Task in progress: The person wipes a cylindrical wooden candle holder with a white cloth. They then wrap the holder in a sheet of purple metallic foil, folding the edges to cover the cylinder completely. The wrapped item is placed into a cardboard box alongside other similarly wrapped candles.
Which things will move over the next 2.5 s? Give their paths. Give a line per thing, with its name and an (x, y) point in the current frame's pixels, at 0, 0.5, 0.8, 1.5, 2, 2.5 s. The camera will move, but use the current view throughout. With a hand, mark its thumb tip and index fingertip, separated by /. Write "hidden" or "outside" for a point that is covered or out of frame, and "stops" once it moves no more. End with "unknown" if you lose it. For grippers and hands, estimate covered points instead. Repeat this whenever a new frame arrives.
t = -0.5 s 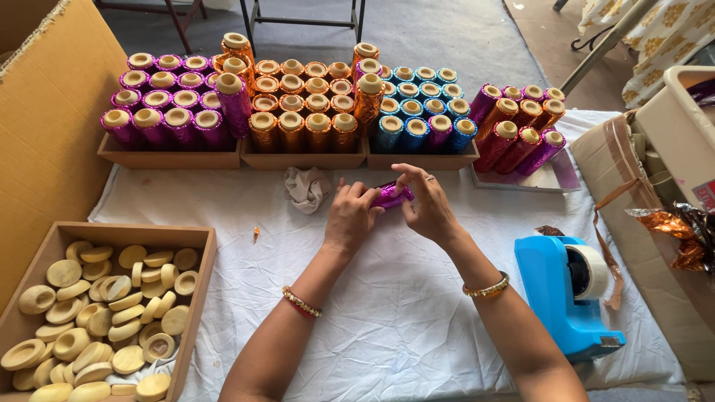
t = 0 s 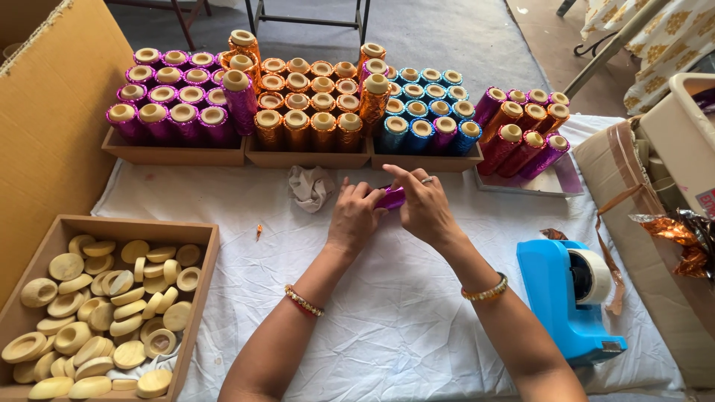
right hand: (407, 201)/(385, 167) (396, 209)/(392, 182) (395, 192)/(387, 164) (411, 195)/(402, 175) (420, 207)/(412, 174) (384, 207)/(378, 188)

